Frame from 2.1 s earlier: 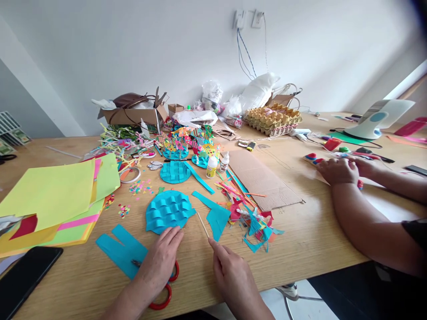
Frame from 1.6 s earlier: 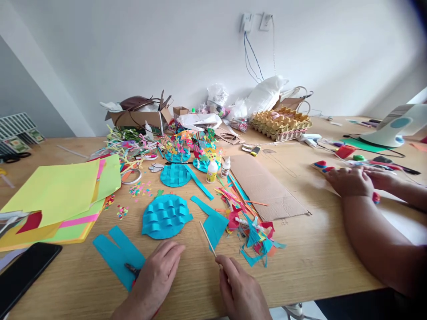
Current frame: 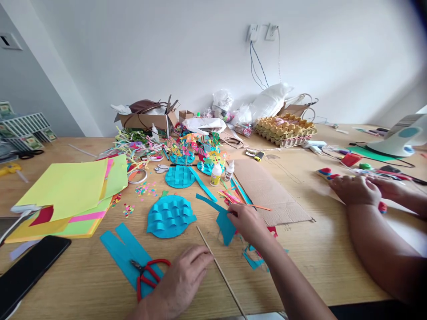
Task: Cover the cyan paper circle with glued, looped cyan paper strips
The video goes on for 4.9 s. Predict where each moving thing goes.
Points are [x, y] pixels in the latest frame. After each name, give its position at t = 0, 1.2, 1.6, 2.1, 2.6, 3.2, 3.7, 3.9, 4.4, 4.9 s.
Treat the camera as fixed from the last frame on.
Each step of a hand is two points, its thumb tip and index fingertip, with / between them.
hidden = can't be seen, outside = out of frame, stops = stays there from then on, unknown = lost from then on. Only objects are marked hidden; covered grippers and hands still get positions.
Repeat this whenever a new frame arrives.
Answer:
red-handled scissors: [148, 275] [148, 275] [148, 275] [141, 286] [162, 268] [227, 271] [247, 281] [235, 301] [240, 282] [227, 291]
L-shaped cyan paper piece: [223, 220] [266, 228] [180, 230] [147, 230] [109, 219] [198, 259] [200, 238] [199, 230] stops
left hand: [202, 266]/[218, 261] [211, 209]/[219, 203] [182, 229]/[182, 229] [147, 226]/[146, 229] [107, 216]/[110, 207] [199, 255]/[198, 259] [203, 235]/[200, 225] [200, 224]/[198, 214] [201, 230]/[198, 219] [202, 226]/[199, 212]
right hand: [232, 213]/[229, 218] [285, 226]/[280, 214] [206, 224]/[202, 225] [161, 289]/[156, 284] [177, 280]/[176, 277] [211, 264]/[218, 271] [225, 264]/[229, 267] [219, 295]/[228, 308] [224, 274]/[227, 292] [211, 283]/[215, 299]

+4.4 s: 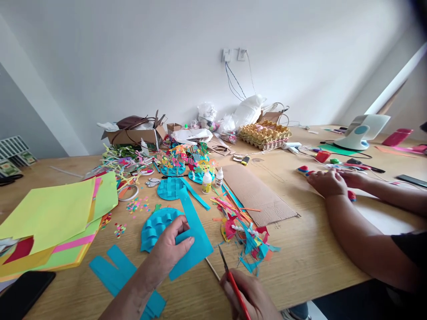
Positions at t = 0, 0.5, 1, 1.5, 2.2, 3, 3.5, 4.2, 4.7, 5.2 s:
red-handled scissors: [233, 283] [222, 295] [222, 296] [224, 293] [225, 291] [225, 289] [226, 288] [224, 285] stops
L-shaped cyan paper piece: [195, 243] [195, 240] [198, 244] [200, 243] [201, 245] [200, 245] [203, 251] [203, 251] [204, 257] [203, 257]
left hand: [194, 239]/[191, 229] [195, 234]/[191, 221] [197, 238]/[194, 221] [198, 236]/[195, 221] [199, 237]/[197, 222] [199, 237]/[197, 222] [204, 242]/[204, 228] [207, 243]/[207, 231] [207, 247]/[208, 235] [207, 247]/[206, 230]
right hand: [220, 280]/[225, 299] [208, 292]/[214, 309] [209, 285]/[217, 307] [212, 284]/[220, 306] [212, 281]/[222, 304] [214, 279]/[223, 307] [215, 277]/[215, 300] [212, 274]/[215, 300] stops

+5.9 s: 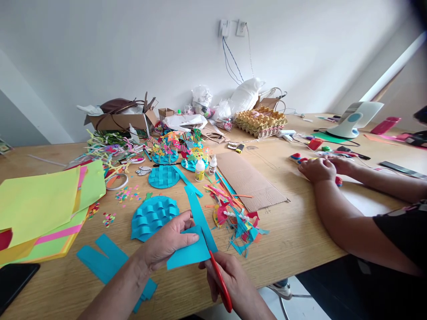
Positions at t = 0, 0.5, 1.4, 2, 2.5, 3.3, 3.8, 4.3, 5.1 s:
red-handled scissors: [216, 268] [216, 269] [243, 282] [217, 269] [217, 271] [224, 274] [217, 269] [214, 268] [217, 275]
left hand: [202, 238]/[206, 222] [203, 241]/[207, 228] [198, 227]/[202, 223] [198, 227]/[198, 213] [201, 233]/[203, 222] [195, 221]/[192, 226] [194, 226]/[184, 233] [196, 226]/[186, 233] [191, 224]/[182, 230]
right hand: [202, 256]/[204, 281] [204, 254]/[204, 278] [236, 281]/[241, 284] [206, 260]/[207, 283] [204, 259]/[208, 279] [212, 266]/[217, 290] [210, 265]/[209, 286] [203, 259]/[204, 281] [208, 272]/[212, 296]

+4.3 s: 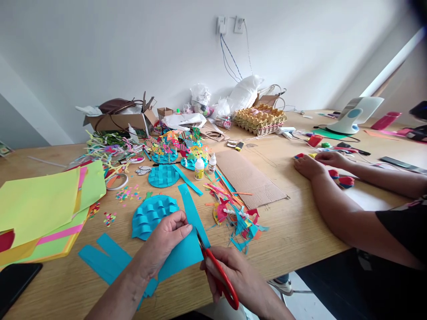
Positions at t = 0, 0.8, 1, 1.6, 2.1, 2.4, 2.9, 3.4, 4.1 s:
red-handled scissors: [214, 265] [218, 271] [229, 268] [213, 266] [211, 264] stops
L-shaped cyan paper piece: [188, 246] [186, 244] [187, 245] [187, 248] [188, 251] [189, 251] [190, 252] [191, 254] [192, 257]
left hand: [195, 224]/[186, 231] [191, 221]/[182, 228] [193, 224]/[184, 231] [195, 226]/[193, 229] [197, 228]/[189, 232] [199, 228]/[191, 234] [200, 229]/[195, 233] [201, 232]/[196, 235] [202, 237]/[200, 238]
right hand: [203, 256]/[205, 277] [208, 268]/[213, 292] [220, 262]/[212, 280] [204, 260]/[198, 276] [203, 254]/[198, 276] [202, 253]/[199, 275] [201, 252]/[202, 276] stops

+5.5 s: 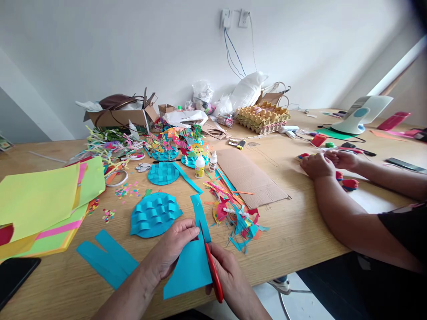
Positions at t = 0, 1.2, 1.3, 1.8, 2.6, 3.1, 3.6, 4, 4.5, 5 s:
red-handled scissors: [211, 262] [213, 258] [213, 258] [212, 262] [212, 261] [212, 262] [212, 259] [213, 258] [214, 255] [214, 251]
L-shaped cyan paper piece: [192, 266] [196, 267] [196, 267] [195, 270] [196, 273] [194, 273] [196, 274] [199, 275] [199, 272] [199, 269]
left hand: [204, 229]/[197, 238] [209, 234]/[205, 241] [208, 234]/[203, 242] [206, 225]/[196, 238] [206, 231]/[198, 241] [207, 232]/[197, 244] [208, 234]/[198, 246] [209, 235]/[201, 248] [211, 237]/[204, 248] unknown
right hand: [204, 247]/[203, 268] [205, 246]/[206, 268] [207, 245]/[206, 268] [204, 247]/[204, 268] [205, 245]/[204, 263] [204, 246]/[202, 265] [205, 245]/[201, 262] [207, 241]/[198, 259] [207, 241]/[206, 260] [207, 237]/[204, 255]

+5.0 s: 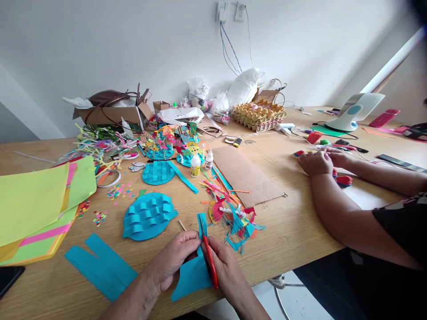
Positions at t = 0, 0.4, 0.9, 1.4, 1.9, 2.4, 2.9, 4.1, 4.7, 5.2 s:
red-handled scissors: [209, 254] [210, 250] [216, 241] [207, 262] [187, 291] [152, 285] [153, 281] [153, 281] [153, 281] [150, 282]
L-shaped cyan paper piece: [194, 273] [194, 269] [195, 265] [170, 287] [102, 273] [98, 262] [154, 244] [237, 193] [229, 209] [223, 212]
narrow cyan paper strip: hidden hidden [201, 236] [198, 246] stops
right hand: [202, 240]/[199, 258] [202, 237]/[201, 255] [210, 227]/[207, 242] [198, 253]/[202, 269] [192, 295]/[194, 298] [156, 290]/[159, 280] [165, 256]/[166, 242] [244, 196]/[240, 198] [241, 222]/[230, 211] [163, 291]/[154, 284]

